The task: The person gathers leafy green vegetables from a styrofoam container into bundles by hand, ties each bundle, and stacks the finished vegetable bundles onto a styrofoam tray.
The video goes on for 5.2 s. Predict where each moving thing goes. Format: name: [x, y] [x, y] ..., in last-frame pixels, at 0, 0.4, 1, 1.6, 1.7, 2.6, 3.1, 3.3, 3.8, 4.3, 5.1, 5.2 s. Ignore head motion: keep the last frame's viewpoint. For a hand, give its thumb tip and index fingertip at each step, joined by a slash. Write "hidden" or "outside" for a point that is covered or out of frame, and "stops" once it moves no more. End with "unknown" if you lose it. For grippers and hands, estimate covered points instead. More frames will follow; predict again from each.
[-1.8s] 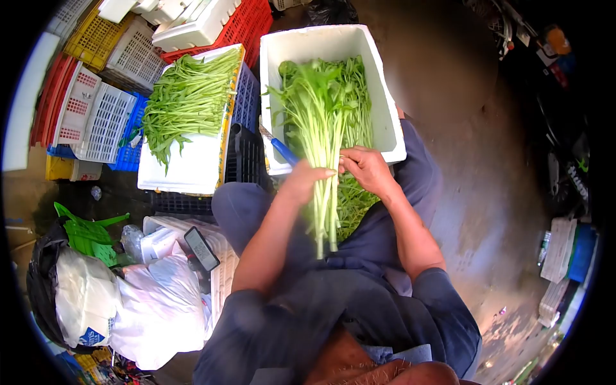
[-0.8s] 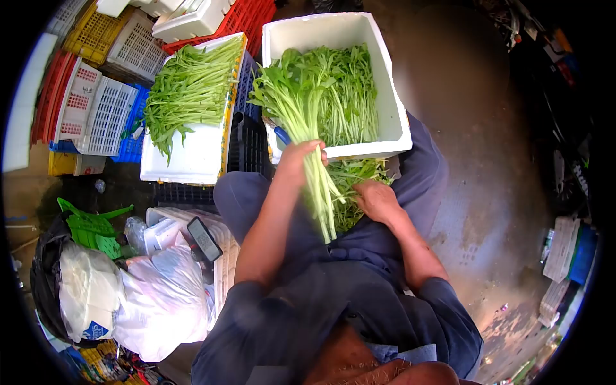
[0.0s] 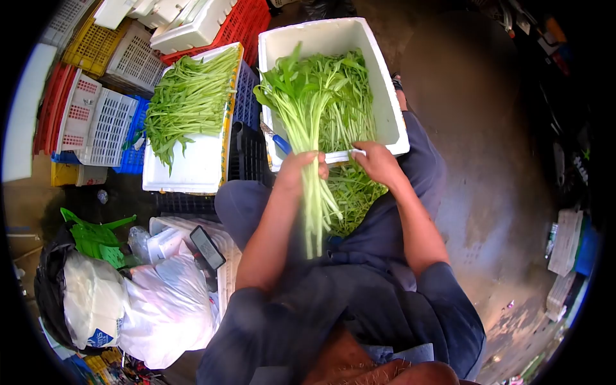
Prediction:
thick bunch of leafy green stalks: [306, 140] [310, 147] [315, 145] [314, 188] [319, 181] [247, 181] [167, 203] [253, 228] [274, 241] [262, 253] [178, 148] [181, 146]
blue-handled knife: [277, 140] [277, 140] [277, 140] [277, 140] [277, 140] [277, 140] [292, 133] [340, 159] [317, 214] [356, 220] [346, 192] [344, 193]
left hand: [310, 153]/[319, 151] [324, 154]/[327, 150] [328, 160]/[331, 155] [313, 203]/[315, 187] [290, 181]/[292, 162] [233, 156]/[234, 146] [191, 198]/[188, 193] [276, 218]/[274, 217] [298, 222]/[291, 212] [293, 224]/[287, 213] [202, 142]/[206, 138] [207, 140]/[212, 137]
right hand: [357, 146]/[358, 142] [333, 194]/[337, 187] [338, 187]/[342, 177] [326, 181]/[312, 171] [336, 178]/[322, 167] [296, 169]/[302, 151] [296, 143]/[296, 132] [343, 173]/[341, 168] [320, 222]/[320, 210] [362, 232]/[364, 226] [351, 203]/[353, 203] [348, 203]/[350, 204]

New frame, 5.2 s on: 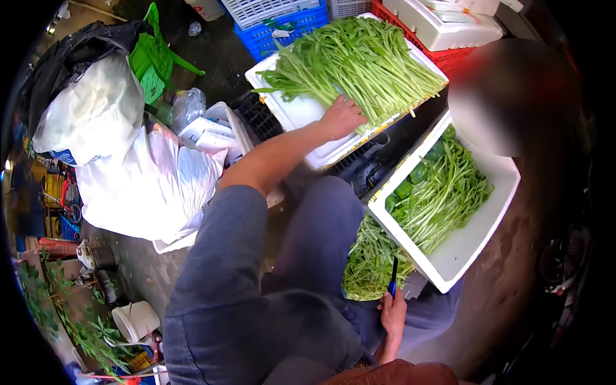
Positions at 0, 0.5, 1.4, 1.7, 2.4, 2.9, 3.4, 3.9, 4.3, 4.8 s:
blue-handled knife: [393, 282] [388, 268] [384, 258] [401, 228] [389, 185] [389, 185] [391, 199] [392, 213] stops
left hand: [356, 121]/[361, 123] [342, 125]/[354, 108] [337, 93]/[326, 92] [328, 90]/[316, 84] [327, 76]/[319, 80] [315, 74]/[314, 75] [327, 73]/[328, 69] [326, 82]/[322, 84] [326, 80]/[322, 81] [333, 77]/[333, 77]
right hand: [388, 292]/[386, 292] [383, 280]/[383, 279] [377, 269]/[380, 266] [394, 233]/[400, 228] [384, 187]/[397, 178] [372, 168]/[379, 160] [333, 117]/[341, 102] [322, 127]/[331, 111] [323, 127]/[332, 111] [342, 94]/[343, 89]

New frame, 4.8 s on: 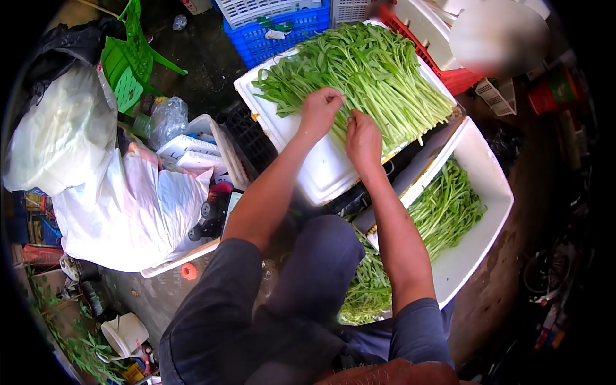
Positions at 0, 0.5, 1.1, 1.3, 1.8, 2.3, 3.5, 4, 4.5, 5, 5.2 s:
thin bunch of leafy green stalks: hidden hidden hidden hidden hidden [440, 221] [430, 301] [418, 295] [419, 288] [418, 289] [422, 293]
left hand: [342, 99]/[341, 98] [343, 108]/[340, 106] [328, 121]/[328, 115] [378, 141]/[380, 134] [470, 251]/[469, 244] [453, 223]/[452, 218] [423, 303]/[417, 303] [419, 289]/[416, 287] [421, 292]/[420, 285] [414, 299]/[417, 285] [413, 300]/[417, 288]
right hand: [352, 121]/[353, 114] [350, 111]/[350, 112] [379, 178]/[377, 178] [381, 283]/[381, 277] [428, 241]/[426, 242] [433, 226]/[433, 230] [406, 307]/[408, 304] [407, 309]/[406, 306] [403, 307]/[404, 301] [405, 307]/[405, 301] [413, 311]/[411, 306]

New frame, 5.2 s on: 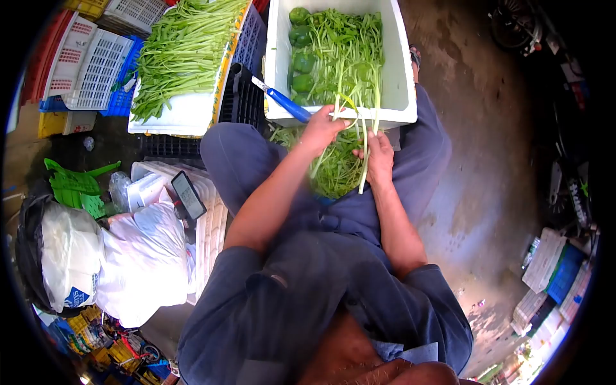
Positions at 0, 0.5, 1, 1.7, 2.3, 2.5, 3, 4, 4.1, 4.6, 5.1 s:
thin bunch of leafy green stalks: [354, 111] [358, 114] [355, 112] [345, 107] [347, 115] [346, 112] [343, 102] [311, 103] [299, 101] [295, 99] [301, 99]
left hand: [348, 122]/[345, 111] [350, 117]/[356, 114] [348, 116]/[353, 113] [310, 93]/[307, 88] [343, 119]/[344, 113] [343, 116]/[344, 115] [344, 115]/[348, 112] [315, 94]/[317, 97] [300, 84]/[303, 87] [289, 77]/[295, 75] [297, 77]/[305, 76]
right hand: [369, 133]/[366, 132] [355, 130]/[358, 125] [353, 132]/[357, 128] [377, 130]/[382, 123] [345, 138]/[355, 123] [341, 141]/[354, 121] [352, 113]/[344, 118] [339, 155]/[338, 153] [339, 172]/[339, 172] [357, 140]/[364, 141] [388, 129]/[387, 135]

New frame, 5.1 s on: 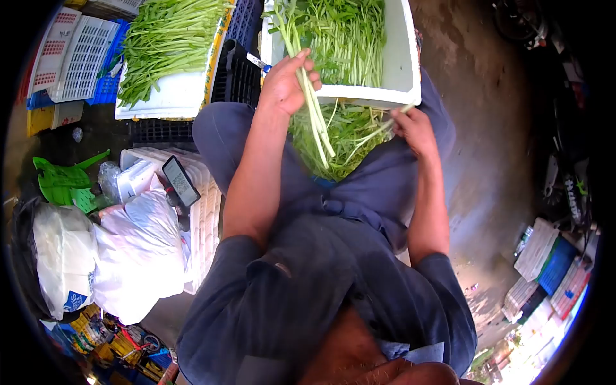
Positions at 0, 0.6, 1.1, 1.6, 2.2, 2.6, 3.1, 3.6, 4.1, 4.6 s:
thin bunch of leafy green stalks: [303, 77] [290, 67] [336, 73] [312, 75] [325, 71] [321, 74] [278, 34] [265, 16] stops
left hand: [300, 53]/[308, 52] [291, 52]/[296, 47] [346, 75]/[349, 74] [307, 56]/[319, 55] [317, 63]/[331, 67] [322, 63]/[330, 71] [284, 26]/[289, 29] [273, 18]/[280, 19] [272, 18]/[278, 17] [272, 15]/[277, 14]
right hand: [394, 111]/[392, 117] [389, 128]/[387, 125] [339, 136]/[332, 134] [339, 148]/[333, 157] [334, 54]/[329, 44] [360, 65]/[358, 65] [369, 59]/[377, 60] [354, 59]/[366, 64] [345, 53]/[360, 56] [323, 51]/[340, 48]

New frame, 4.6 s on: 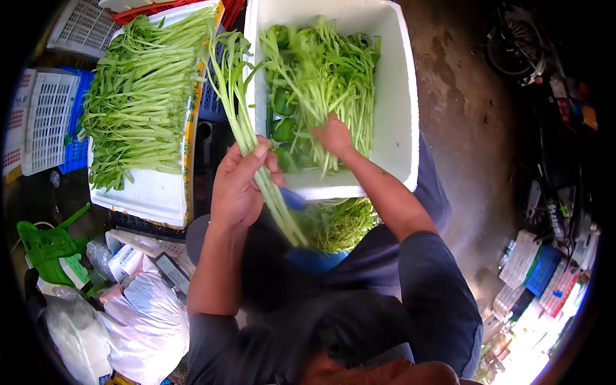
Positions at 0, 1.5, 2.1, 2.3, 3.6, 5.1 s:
thin bunch of leafy green stalks: [250, 146] [291, 154] [291, 158] [255, 150] stops
left hand: [261, 148]/[268, 142] [307, 164]/[309, 158] [308, 163]/[304, 161] [270, 145]/[268, 143] [280, 144]/[277, 136] [276, 147]/[275, 141]
right hand: [313, 130]/[331, 121] [324, 170]/[313, 170] [303, 198]/[302, 210] [296, 230]/[302, 240] [309, 207]/[307, 206] [349, 155]/[354, 165]

